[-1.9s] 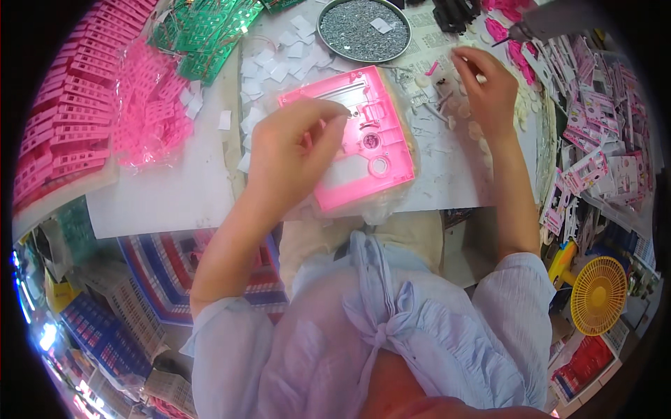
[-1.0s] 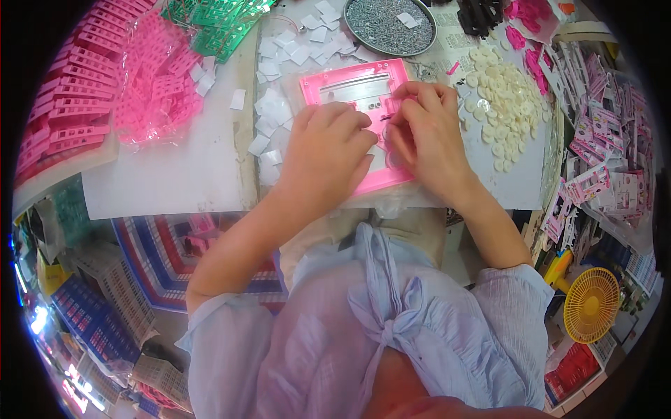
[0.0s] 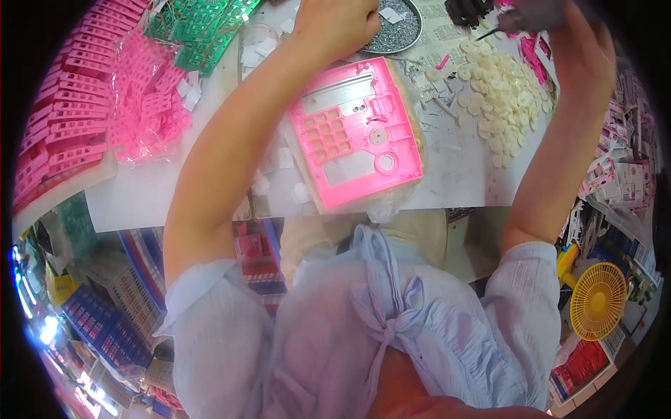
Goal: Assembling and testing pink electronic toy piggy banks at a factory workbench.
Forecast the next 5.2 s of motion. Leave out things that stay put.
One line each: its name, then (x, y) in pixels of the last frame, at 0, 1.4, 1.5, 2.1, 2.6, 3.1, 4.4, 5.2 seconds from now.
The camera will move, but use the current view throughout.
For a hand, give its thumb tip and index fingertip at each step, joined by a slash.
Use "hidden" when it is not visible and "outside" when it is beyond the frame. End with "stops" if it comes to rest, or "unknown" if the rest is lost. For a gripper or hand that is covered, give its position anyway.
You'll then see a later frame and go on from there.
gray electric screwdriver: (540, 15) (578, 136) (578, 137) (576, 139) (575, 135) (516, 105) (532, 110) outside
left hand: (372, 19)/(360, 22) (370, 136)/(368, 126) (370, 134)/(370, 125) (369, 173)/(378, 142) (362, 171)/(377, 144) (357, 167)/(372, 150) (337, 180)/(348, 168) unknown

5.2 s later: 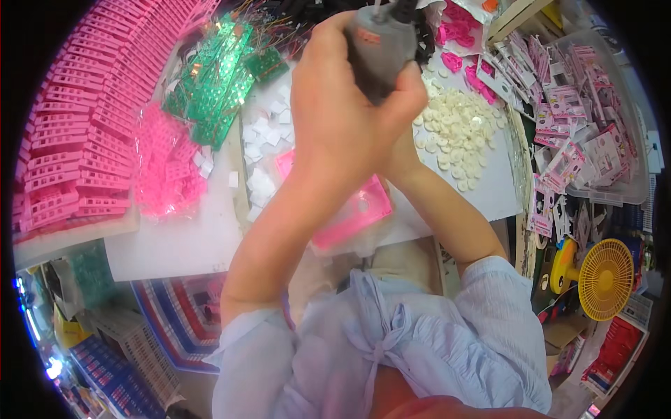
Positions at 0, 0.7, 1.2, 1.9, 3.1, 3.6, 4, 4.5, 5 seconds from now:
gray electric screwdriver: (380, 50) (425, 136) (478, 92) (448, 66) hidden hidden hidden hidden outside
pink piggy bank front panel: (338, 199) (338, 199) (338, 199) (338, 199) (331, 188) (331, 187) (338, 187) stops
left hand: (415, 86)/(386, 19) (345, 210)/(349, 194) (344, 181)/(331, 142) (350, 184)/(354, 175) (334, 186)/(334, 177) (334, 181)/(334, 174) (339, 176)/(337, 170) (317, 166)/(314, 162) (308, 188)/(313, 182)
right hand: (330, 110)/(336, 84) (345, 173)/(350, 153) (393, 118)/(391, 87) (391, 89)/(405, 39) (361, 199)/(359, 185) (359, 197)/(356, 183) (366, 183)/(355, 168) (405, 175)/(399, 160) (571, 181)/(574, 170)

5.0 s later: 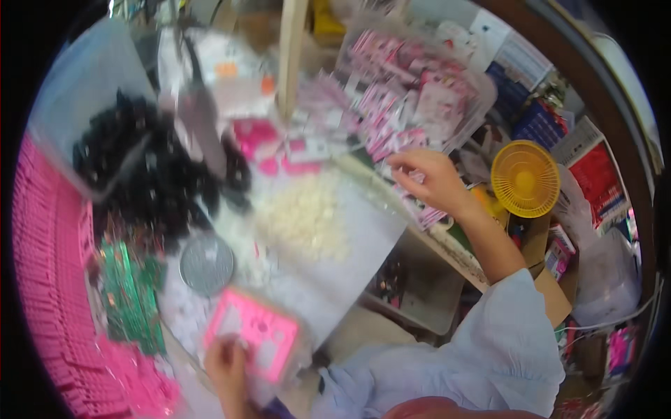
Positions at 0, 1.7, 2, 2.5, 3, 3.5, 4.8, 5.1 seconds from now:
small dark metal hand tool: hidden hidden hidden (276, 338) (258, 308) (257, 320) hidden hidden
left hand: (233, 348)/(232, 341) (247, 367)/(241, 360) (236, 363)/(237, 353) (267, 353)/(270, 356) (235, 343)/(232, 342) (243, 342)/(239, 342) (252, 339)/(243, 337) (249, 339)/(242, 337)

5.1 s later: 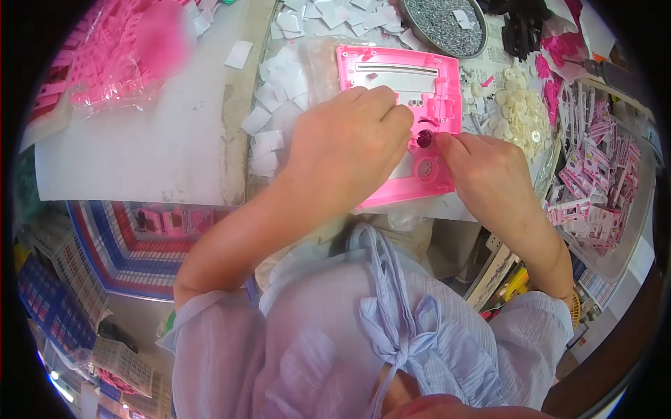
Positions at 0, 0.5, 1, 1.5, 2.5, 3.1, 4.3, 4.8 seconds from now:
small dark metal hand tool: hidden (432, 137) (431, 137) hidden hidden (476, 148) hidden hidden
right hand: (455, 164)/(452, 150) (451, 165)/(450, 153) (452, 172)/(453, 161) (451, 173)/(448, 159) (450, 167)/(448, 150) (469, 162)/(469, 143) (444, 157)/(452, 153) (438, 139)/(443, 131)

